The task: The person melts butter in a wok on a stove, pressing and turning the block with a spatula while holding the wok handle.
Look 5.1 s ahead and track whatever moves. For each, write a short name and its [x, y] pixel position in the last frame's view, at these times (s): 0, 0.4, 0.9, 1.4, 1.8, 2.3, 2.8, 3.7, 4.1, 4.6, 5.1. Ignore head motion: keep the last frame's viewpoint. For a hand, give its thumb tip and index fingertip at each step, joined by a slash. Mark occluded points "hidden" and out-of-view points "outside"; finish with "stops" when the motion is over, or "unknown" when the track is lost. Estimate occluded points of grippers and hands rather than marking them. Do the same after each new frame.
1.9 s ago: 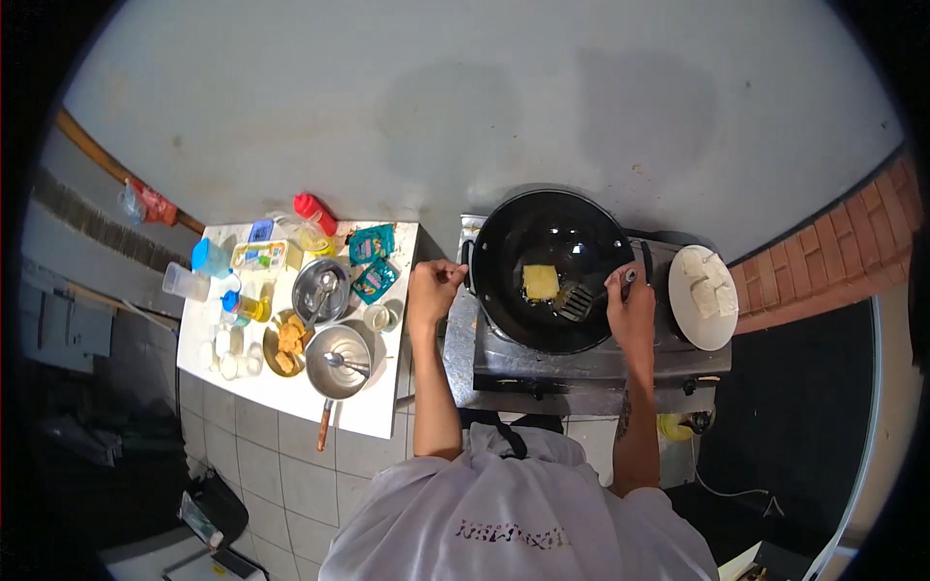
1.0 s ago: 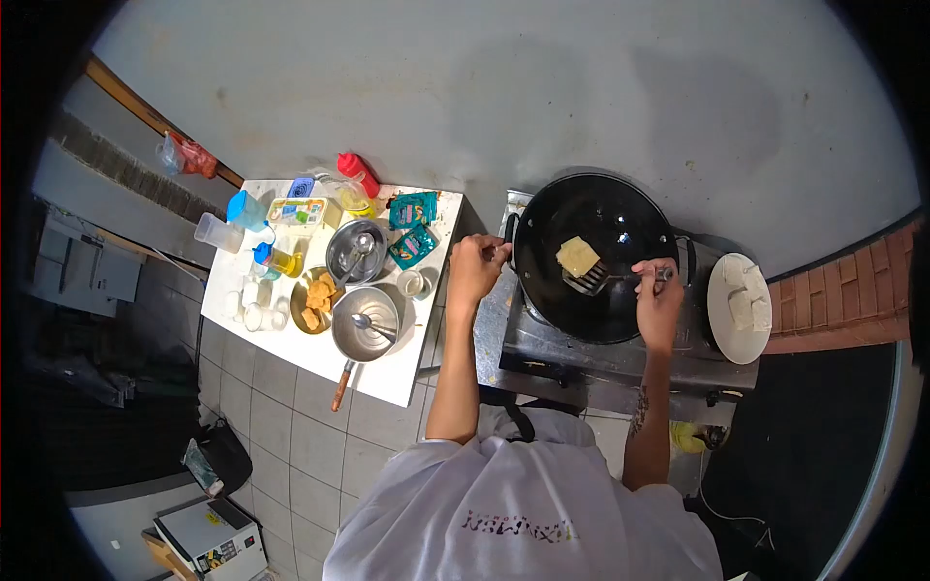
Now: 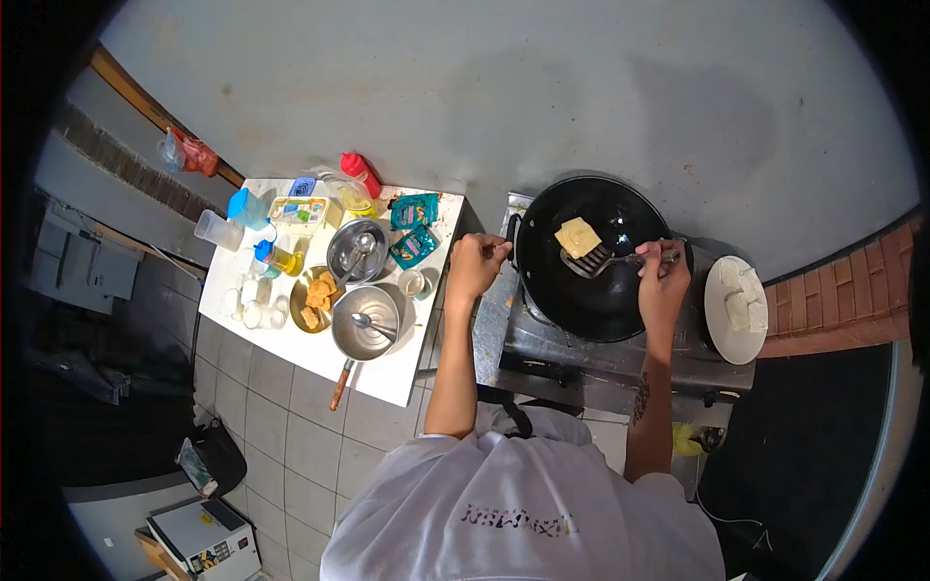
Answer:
slotted spatula: [599, 261] [602, 261] [601, 274] [585, 253] [588, 254] [593, 270] [598, 274] [608, 276] [611, 282] [609, 279] [620, 286]
yellow square block: [577, 238] [583, 239] [581, 263] [567, 249] [558, 251] [577, 262] [584, 262] [593, 265] [598, 274] [600, 261] [606, 272]
right hand: [655, 245]/[648, 250] [657, 243]/[651, 251] [629, 224]/[637, 233] [594, 182]/[606, 189] [622, 190]/[625, 200] [654, 267]/[649, 271] [642, 294]/[639, 297] [646, 290]/[642, 293] [647, 294]/[643, 297] [652, 289]/[646, 293] [667, 300]/[660, 302]

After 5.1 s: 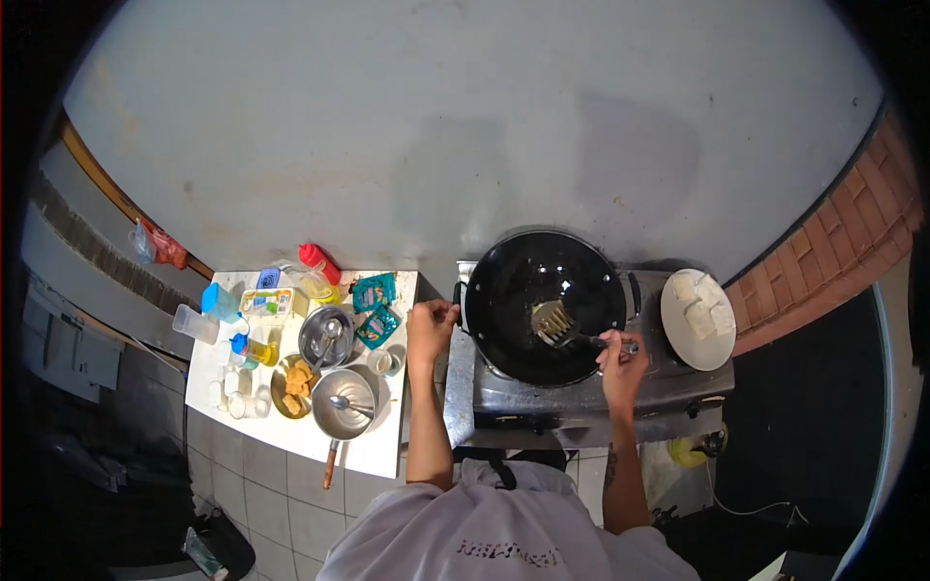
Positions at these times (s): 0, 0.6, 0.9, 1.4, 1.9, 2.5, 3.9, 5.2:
slotted spatula: [565, 331] [555, 328] [563, 336] [560, 340] [559, 332] [553, 330] [555, 332] [544, 325]
right hand: [614, 333]/[608, 337] [596, 329]/[594, 336] [608, 328]/[607, 336] [601, 336]/[594, 350] [597, 335]/[589, 349] [583, 334]/[583, 348] [583, 325]/[580, 344] [583, 326]/[574, 338]

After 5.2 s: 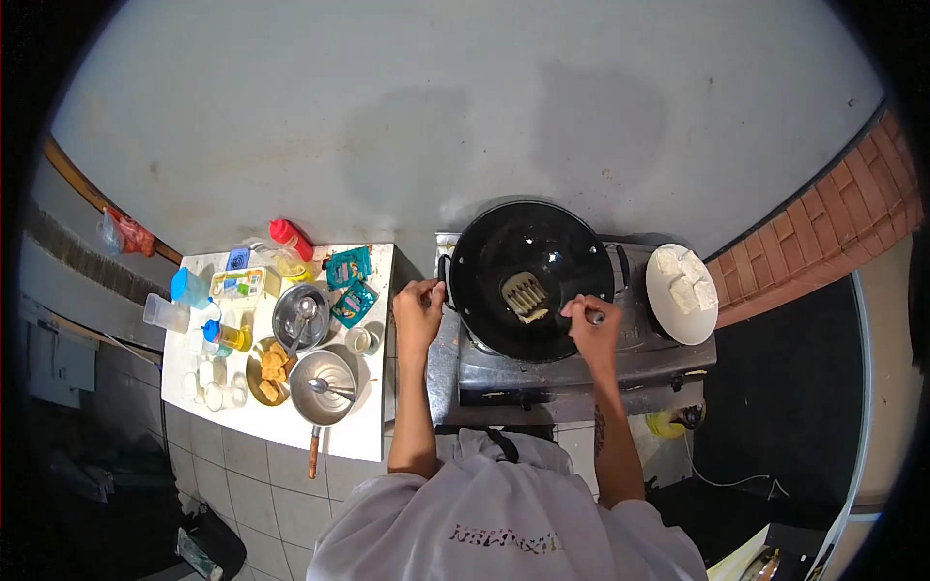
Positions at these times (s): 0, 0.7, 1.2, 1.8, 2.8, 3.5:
slotted spatula: [535, 299] [535, 299] [563, 305] [562, 287] [562, 292] [543, 303]
yellow square block: [526, 301] [526, 294] [525, 292] [523, 286] [519, 288] [498, 299]
right hand: [576, 300]/[566, 312] [576, 306]/[567, 320] [596, 304]/[590, 315] [577, 298]/[579, 300] [585, 304]/[583, 307] [575, 311]/[571, 316]

